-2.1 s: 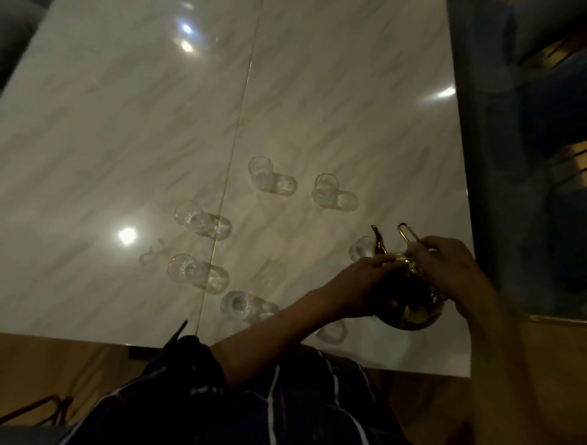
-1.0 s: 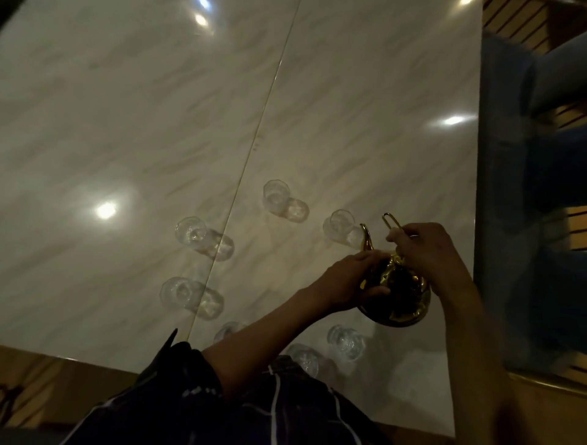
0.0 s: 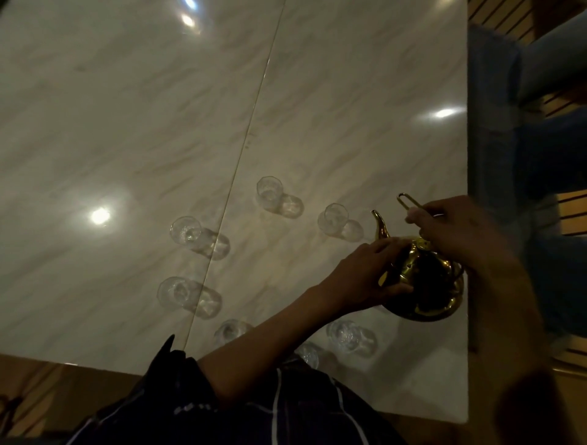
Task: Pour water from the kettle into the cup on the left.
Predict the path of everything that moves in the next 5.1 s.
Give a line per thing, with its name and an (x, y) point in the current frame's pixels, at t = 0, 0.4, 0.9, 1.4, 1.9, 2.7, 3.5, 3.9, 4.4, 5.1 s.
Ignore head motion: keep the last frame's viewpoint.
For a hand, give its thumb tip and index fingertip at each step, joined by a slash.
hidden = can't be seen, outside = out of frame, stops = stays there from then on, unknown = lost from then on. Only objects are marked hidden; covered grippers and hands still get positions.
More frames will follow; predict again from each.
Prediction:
gold metal kettle: (421, 279) (429, 281) (434, 282) (440, 282) (443, 281) (444, 283) (442, 281) (441, 281) (441, 281) (431, 276)
left hand: (409, 285)/(408, 238) (418, 287)/(416, 238) (424, 290)/(422, 238) (428, 289)/(425, 238) (430, 289)/(428, 237) (430, 289)/(427, 238) (427, 289)/(423, 238) (427, 290)/(425, 239) (428, 289)/(425, 237) (416, 285)/(413, 236)
right hand: (409, 208)/(404, 218) (417, 207)/(412, 217) (423, 207)/(418, 216) (429, 204)/(424, 212) (430, 204)/(428, 209) (429, 204)/(426, 211) (425, 206)/(424, 210) (424, 206)/(422, 210) (426, 206)/(424, 209) (418, 206)/(414, 211)

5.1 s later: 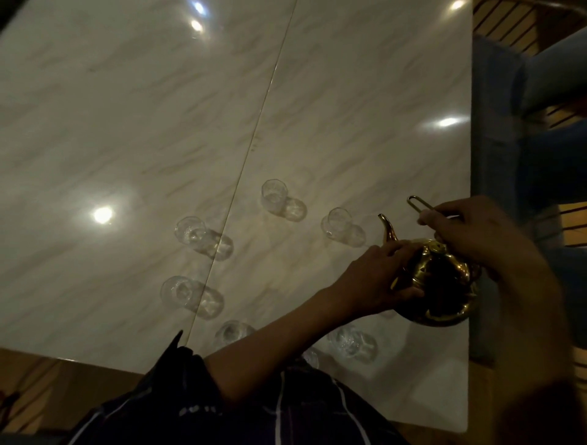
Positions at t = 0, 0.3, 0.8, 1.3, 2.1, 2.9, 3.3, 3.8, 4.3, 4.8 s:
gold metal kettle: (434, 281) (422, 277) (392, 270) (333, 255) (323, 233) (334, 225) (343, 221) (348, 221) stops
left hand: (419, 290)/(417, 241) (407, 286)/(409, 239) (382, 280)/(382, 238) (330, 263)/(324, 221) (317, 235)/(310, 201) (325, 229)/(317, 191) (333, 225)/(325, 185) (338, 224)/(329, 184) stops
right hand: (423, 211)/(419, 217) (414, 209)/(409, 218) (385, 213)/(382, 225) (320, 197)/(321, 213) (296, 167)/(299, 182) (300, 155)/(305, 169) (306, 148)/(312, 161) (309, 145)/(315, 159) stops

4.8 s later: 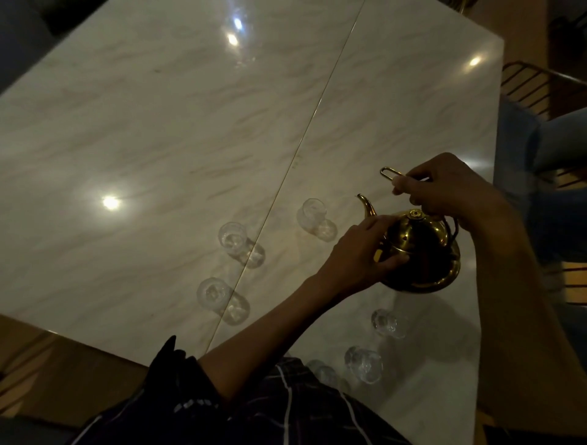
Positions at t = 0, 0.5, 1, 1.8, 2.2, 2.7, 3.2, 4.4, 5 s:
gold metal kettle: (418, 251) (419, 252) (419, 252) (415, 251) (416, 251) (411, 249) (399, 251) (309, 283) (297, 277)
left hand: (406, 253)/(400, 214) (406, 254)/(399, 215) (406, 254)/(399, 215) (402, 252)/(395, 214) (403, 253)/(397, 213) (398, 252)/(392, 214) (387, 254)/(380, 218) (302, 291)/(288, 249) (290, 289)/(268, 245)
right hand: (393, 177)/(392, 190) (392, 178)/(392, 189) (392, 177)/(392, 189) (388, 178)/(389, 190) (389, 178)/(390, 190) (386, 180)/(385, 191) (375, 185)/(374, 196) (283, 236)/(284, 245) (244, 224)/(254, 226)

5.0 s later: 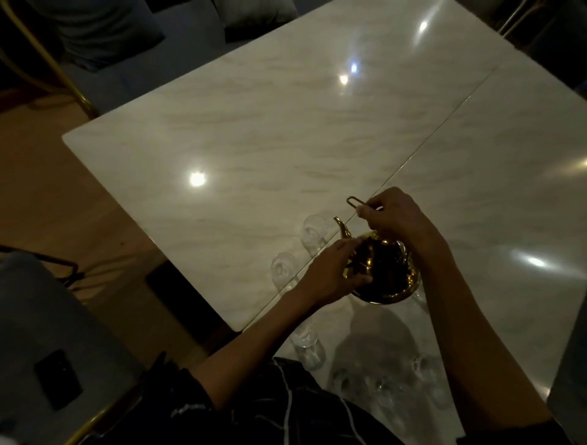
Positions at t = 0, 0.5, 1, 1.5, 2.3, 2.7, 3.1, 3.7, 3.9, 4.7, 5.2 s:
gold metal kettle: (382, 267) (395, 264) (405, 264) (414, 266) (417, 269) (418, 270) (420, 270) (417, 271) (417, 270) (415, 267) (413, 268)
left hand: (371, 275)/(362, 234) (382, 272)/(373, 229) (389, 273)/(381, 228) (396, 274)/(386, 225) (397, 276)/(387, 228) (398, 278)/(389, 230) (400, 278)/(390, 230) (398, 279)/(389, 230) (398, 279)/(388, 231) (396, 276)/(387, 229) (393, 276)/(385, 229)
right hand: (358, 205)/(361, 212) (366, 199)/(370, 208) (372, 197)/(375, 204) (378, 194)/(382, 202) (378, 196)/(382, 204) (381, 198)/(385, 206) (382, 196)/(386, 204) (380, 197)/(384, 206) (379, 197)/(384, 207) (379, 197)/(383, 204) (375, 199)/(379, 207)

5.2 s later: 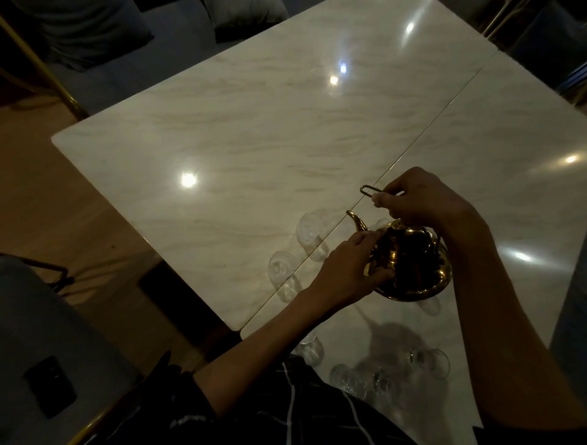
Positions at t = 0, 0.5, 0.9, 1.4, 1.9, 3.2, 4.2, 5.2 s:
gold metal kettle: (409, 261) (407, 260) (399, 259) (376, 259) (357, 276) (381, 308) (404, 314) (408, 316)
left hand: (390, 270)/(381, 225) (389, 267)/(380, 224) (383, 265)/(375, 224) (365, 266)/(358, 227) (350, 285)/(341, 247) (371, 321)/(351, 273) (391, 325)/(372, 272) (393, 326)/(372, 272)
right hand: (371, 195)/(376, 203) (372, 194)/(375, 202) (365, 193)/(369, 202) (349, 198)/(352, 205) (335, 225)/(337, 231) (328, 255)/(333, 258) (342, 255)/(349, 258) (342, 257)/(347, 256)

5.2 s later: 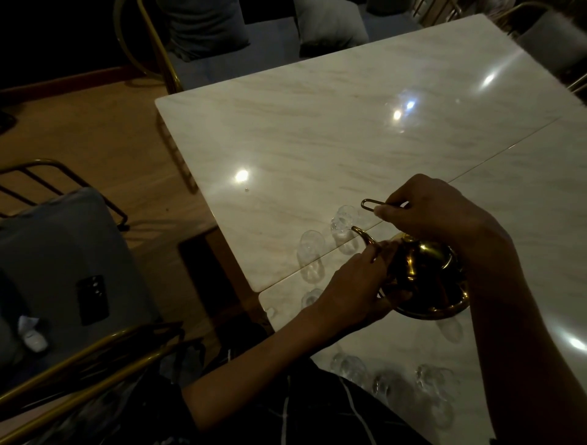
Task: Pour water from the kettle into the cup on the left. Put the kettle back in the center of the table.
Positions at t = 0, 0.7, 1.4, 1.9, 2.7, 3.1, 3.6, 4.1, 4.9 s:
gold metal kettle: (424, 277) (422, 274) (422, 272) (422, 271) (422, 270) (421, 270) (416, 273) (390, 281) (384, 305)
left hand: (407, 289)/(399, 237) (407, 288)/(398, 238) (406, 287)/(399, 237) (406, 284)/(398, 236) (405, 284)/(398, 235) (405, 286)/(399, 237) (401, 286)/(393, 238) (377, 287)/(372, 249) (372, 298)/(383, 274)
right hand: (374, 206)/(379, 212) (371, 203)/(377, 209) (373, 200)/(379, 206) (372, 198)/(378, 203) (372, 199)/(377, 203) (373, 199)/(377, 203) (370, 202)/(374, 207) (358, 220)/(362, 225) (414, 277)/(403, 280)

